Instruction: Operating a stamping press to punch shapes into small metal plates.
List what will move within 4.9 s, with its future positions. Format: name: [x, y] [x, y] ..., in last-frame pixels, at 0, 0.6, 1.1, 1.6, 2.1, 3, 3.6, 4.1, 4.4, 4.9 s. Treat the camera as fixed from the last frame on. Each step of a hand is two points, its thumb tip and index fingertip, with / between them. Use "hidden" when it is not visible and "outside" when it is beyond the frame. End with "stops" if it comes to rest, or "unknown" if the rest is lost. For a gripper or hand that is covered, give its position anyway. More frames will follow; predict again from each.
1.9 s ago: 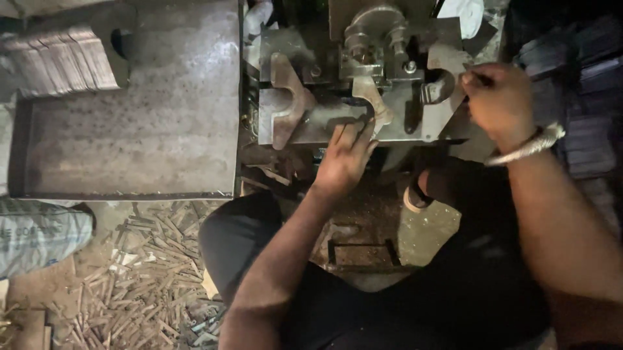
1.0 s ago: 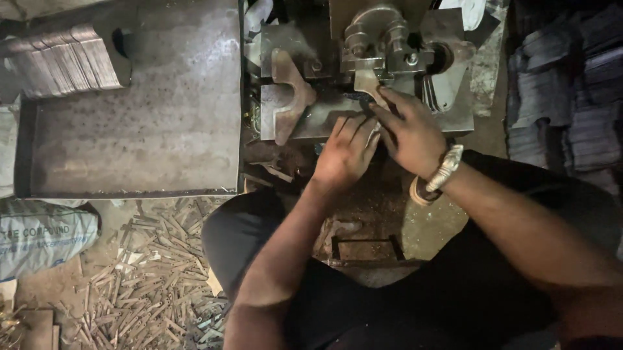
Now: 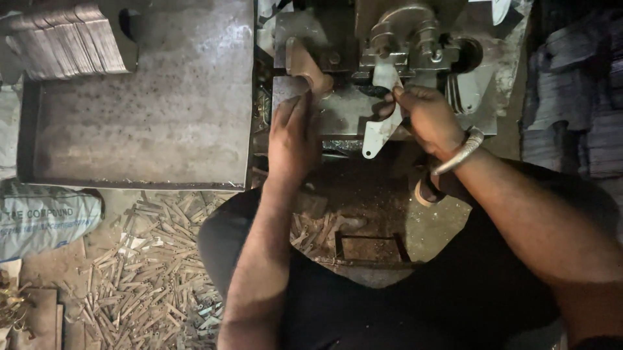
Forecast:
boomerang-shaped metal plate: [396, 111] [486, 91] [493, 69] [493, 69] [493, 69] [493, 69] hidden hidden hidden hidden
boomerang-shaped metal plate: [311, 78] [406, 96] [405, 97] [399, 92] [402, 111] [414, 125] [490, 68] stops
boomerang-shaped metal plate: hidden [319, 85] [319, 85] [319, 85] [319, 85] [397, 107] [405, 97] [400, 87] [384, 139] [395, 107]
left hand: [313, 115]/[308, 93] [401, 134]/[404, 110] [398, 139]/[402, 112] [396, 143]/[400, 123] [315, 118]/[304, 98] [372, 149]/[383, 125] [398, 141]/[402, 114] [395, 140]/[401, 117] [380, 158]/[380, 128] [312, 117]/[301, 96]
right hand: [399, 90]/[388, 100] [496, 85]/[496, 81] [521, 46]/[528, 26] [404, 131]/[399, 105] [404, 95]/[393, 105] [424, 108]/[421, 112] [501, 44]/[512, 36] [408, 132]/[399, 101] [405, 146]/[397, 130] [399, 89]/[390, 99]

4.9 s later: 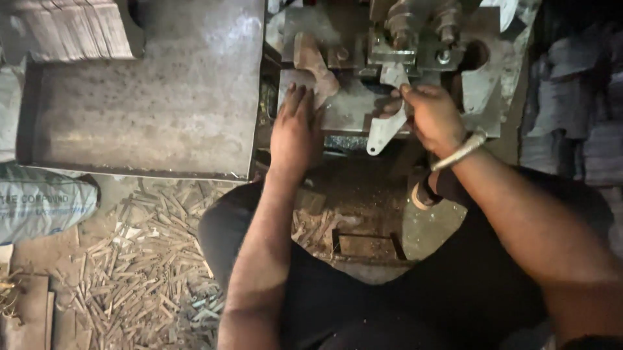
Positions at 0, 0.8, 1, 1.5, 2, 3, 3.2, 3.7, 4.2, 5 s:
boomerang-shaped metal plate: [399, 107] [432, 120] [480, 99] [494, 72] [494, 72] [494, 72] [494, 72] hidden hidden hidden
boomerang-shaped metal plate: [321, 76] [401, 105] [407, 101] [405, 96] [401, 92] [402, 107] [401, 109] [494, 87] [494, 85] [494, 80]
boomerang-shaped metal plate: hidden [327, 84] [327, 84] [327, 84] [327, 84] [325, 73] [374, 98] [408, 99] [409, 99] [407, 118]
left hand: [318, 114]/[307, 92] [387, 146]/[389, 126] [401, 139]/[402, 119] [399, 135]/[398, 117] [397, 141]/[399, 122] [319, 111]/[322, 88] [352, 138]/[361, 115] [404, 137]/[404, 111] [402, 138]/[405, 111] [312, 111]/[315, 89]
right hand: [403, 89]/[394, 99] [436, 117]/[435, 116] [490, 93]/[490, 91] [517, 50]/[528, 33] [406, 133]/[397, 106] [407, 91]/[396, 99] [409, 95]/[403, 101] [508, 76]/[510, 72] [468, 89]/[471, 79] [410, 105]/[399, 113]

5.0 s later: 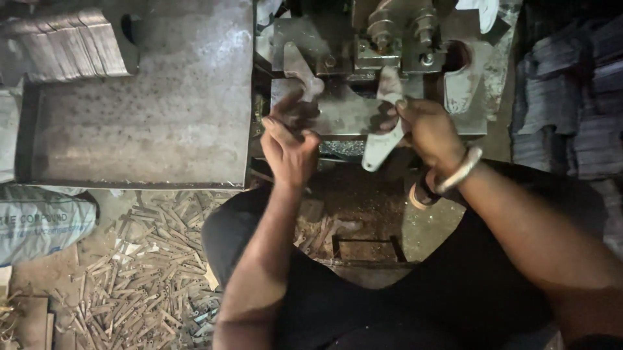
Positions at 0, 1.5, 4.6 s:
boomerang-shaped metal plate: [393, 117] [458, 77] hidden
left hand: [297, 113]/[300, 93] [428, 135]/[416, 120] unknown
right hand: [395, 104]/[385, 113] [499, 34]/[514, 31] unknown

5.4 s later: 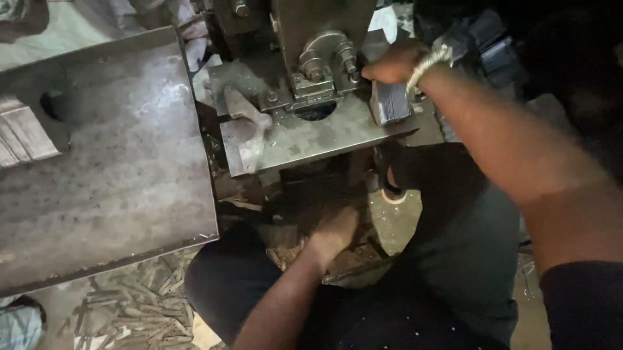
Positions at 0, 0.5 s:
left hand: [358, 220]/[360, 218] [356, 200]/[357, 195]
right hand: [365, 74]/[383, 67] [376, 65]/[388, 65]

